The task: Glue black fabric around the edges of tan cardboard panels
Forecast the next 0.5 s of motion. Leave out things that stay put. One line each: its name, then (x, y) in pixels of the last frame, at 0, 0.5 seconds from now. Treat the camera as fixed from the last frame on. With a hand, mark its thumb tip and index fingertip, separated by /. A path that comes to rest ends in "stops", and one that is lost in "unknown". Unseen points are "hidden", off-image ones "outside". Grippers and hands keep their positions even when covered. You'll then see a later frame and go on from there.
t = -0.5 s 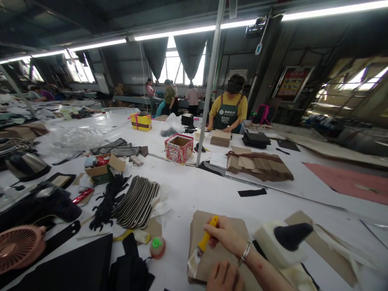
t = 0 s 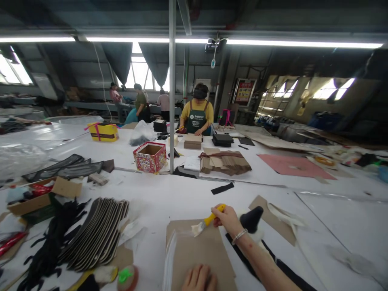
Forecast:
yellow-handled glue brush: (208, 220) (231, 253)
right hand: (210, 208)/(213, 212) (230, 256)/(230, 263)

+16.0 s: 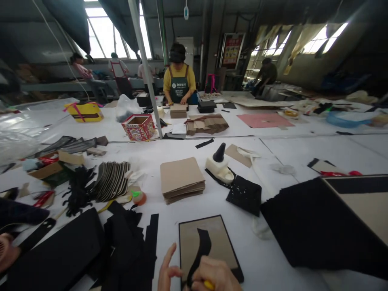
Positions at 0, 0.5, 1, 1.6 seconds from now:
yellow-handled glue brush: (209, 285) (235, 237) (224, 218) (222, 219)
black fabric strip: (200, 253) (209, 255) (202, 227) (201, 226)
right hand: (191, 288)/outside (225, 242)/(229, 248) (221, 221)/(222, 225) (220, 219)/(220, 223)

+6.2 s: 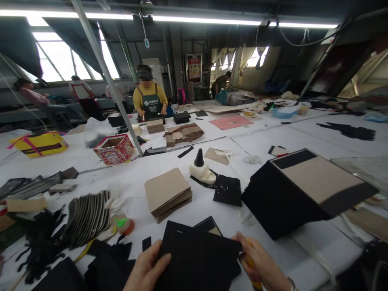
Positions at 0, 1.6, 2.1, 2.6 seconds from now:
yellow-handled glue brush: (250, 264) (250, 255) (234, 242) (230, 240)
black fabric sheet: (199, 259) (209, 257) (205, 254) (205, 251)
right hand: (238, 231)/(231, 250) (233, 242)/(238, 248) (227, 246)/(232, 247) (225, 243)/(229, 246)

